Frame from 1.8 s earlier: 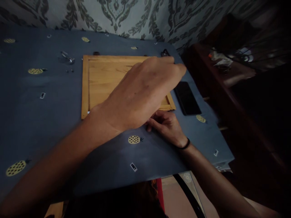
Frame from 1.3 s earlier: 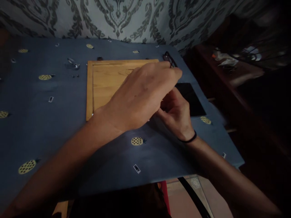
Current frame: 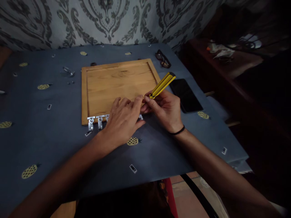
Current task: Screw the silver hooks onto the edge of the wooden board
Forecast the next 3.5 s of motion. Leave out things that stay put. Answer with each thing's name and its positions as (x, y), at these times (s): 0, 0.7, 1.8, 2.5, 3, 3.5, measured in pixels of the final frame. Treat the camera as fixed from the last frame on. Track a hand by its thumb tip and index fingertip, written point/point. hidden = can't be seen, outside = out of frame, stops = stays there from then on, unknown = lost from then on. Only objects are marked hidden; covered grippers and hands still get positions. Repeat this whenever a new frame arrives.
yellow and black screwdriver: (159, 88) (159, 91) (163, 97) (153, 99) (142, 97) (147, 93)
left hand: (141, 119)/(142, 99) (139, 119)/(139, 98) (138, 117)/(138, 95) (139, 119)/(138, 96) (139, 118)/(140, 105) (137, 115)/(137, 100)
right hand: (142, 98)/(146, 98) (144, 97)/(148, 94) (153, 97)/(151, 98) (162, 95)/(153, 82) (149, 65)/(135, 99) (166, 65)/(146, 95)

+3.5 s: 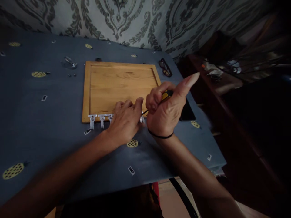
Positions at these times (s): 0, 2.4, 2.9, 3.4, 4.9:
yellow and black screwdriver: (162, 99) hidden (167, 101) (173, 98) hidden

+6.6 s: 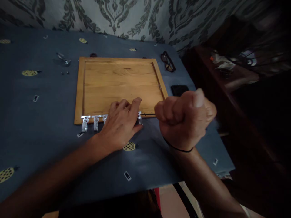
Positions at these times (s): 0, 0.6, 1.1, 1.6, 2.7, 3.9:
yellow and black screwdriver: (152, 114) (144, 112) (142, 111) (150, 103) (158, 104) (165, 110)
right hand: (194, 89)/(183, 123) (176, 83)/(172, 119) (164, 69)/(167, 108) (161, 87)/(144, 100) (145, 100)/(163, 113) (170, 110)/(166, 107)

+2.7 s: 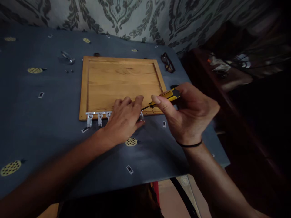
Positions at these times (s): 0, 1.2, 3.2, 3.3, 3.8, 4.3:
yellow and black screwdriver: (162, 99) (167, 105) (169, 104) (169, 104) (166, 103) (159, 99)
right hand: (150, 96)/(166, 108) (172, 105)/(168, 102) (171, 100)/(165, 101) (175, 99)/(167, 101) (169, 100)/(163, 101) (157, 99)/(156, 100)

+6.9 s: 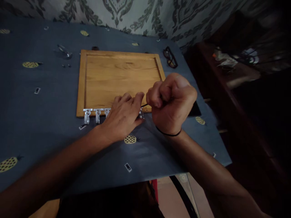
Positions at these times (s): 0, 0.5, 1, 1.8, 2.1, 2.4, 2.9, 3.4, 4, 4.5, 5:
yellow and black screwdriver: (145, 105) (156, 105) (153, 105) (189, 109) (190, 127) (186, 135) (177, 145) (161, 149) (156, 149) (153, 149) (150, 148)
silver hook: (65, 52) (65, 52) (65, 52) (65, 52) (65, 52) (65, 52) (65, 52) (65, 52) outside (8, 51) outside
left hand: (139, 117)/(142, 101) (140, 117)/(143, 99) (140, 117)/(143, 100) (86, 108)/(80, 87) (29, 119)/(26, 108) (15, 123)/(19, 116) (50, 87)/(43, 78) (64, 55)/(57, 47) (58, 62)/(51, 53) (58, 66)/(52, 60) (56, 79)/(51, 72)
right hand: (171, 74)/(169, 102) (191, 79)/(187, 104) (190, 78)/(179, 103) (255, 86)/(216, 113) (231, 112)/(211, 131) (221, 123)/(198, 138) (170, 146)/(160, 151) (154, 146)/(154, 156) (148, 146)/(152, 157) (145, 146)/(149, 156) (142, 145)/(147, 155)

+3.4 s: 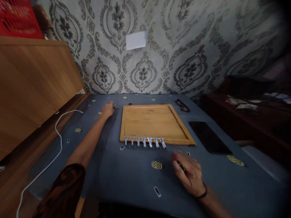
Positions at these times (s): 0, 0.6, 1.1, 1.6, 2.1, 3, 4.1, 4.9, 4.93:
yellow and black screwdriver: (181, 166) (177, 166) (175, 168) (173, 167) (170, 167) (166, 175) (168, 124) stops
silver hook: (115, 107) (113, 108) (114, 112) (112, 119) (111, 120) (148, 161) (155, 168) (166, 146) (167, 148)
left hand: (116, 108)/(114, 105) (113, 111)/(111, 108) (113, 113)/(110, 110) (111, 119)/(109, 116) (112, 119)/(111, 119) (147, 159)/(148, 157) (152, 163)/(154, 164) (164, 141)/(164, 142) (165, 142)/(166, 143)
right hand: (173, 159)/(175, 169) (169, 160)/(175, 171) (168, 162)/(173, 172) (166, 162)/(171, 172) (163, 162)/(170, 172) (158, 168)/(154, 163) (154, 125)/(153, 122) (172, 161)/(168, 158) (172, 162)/(169, 159)

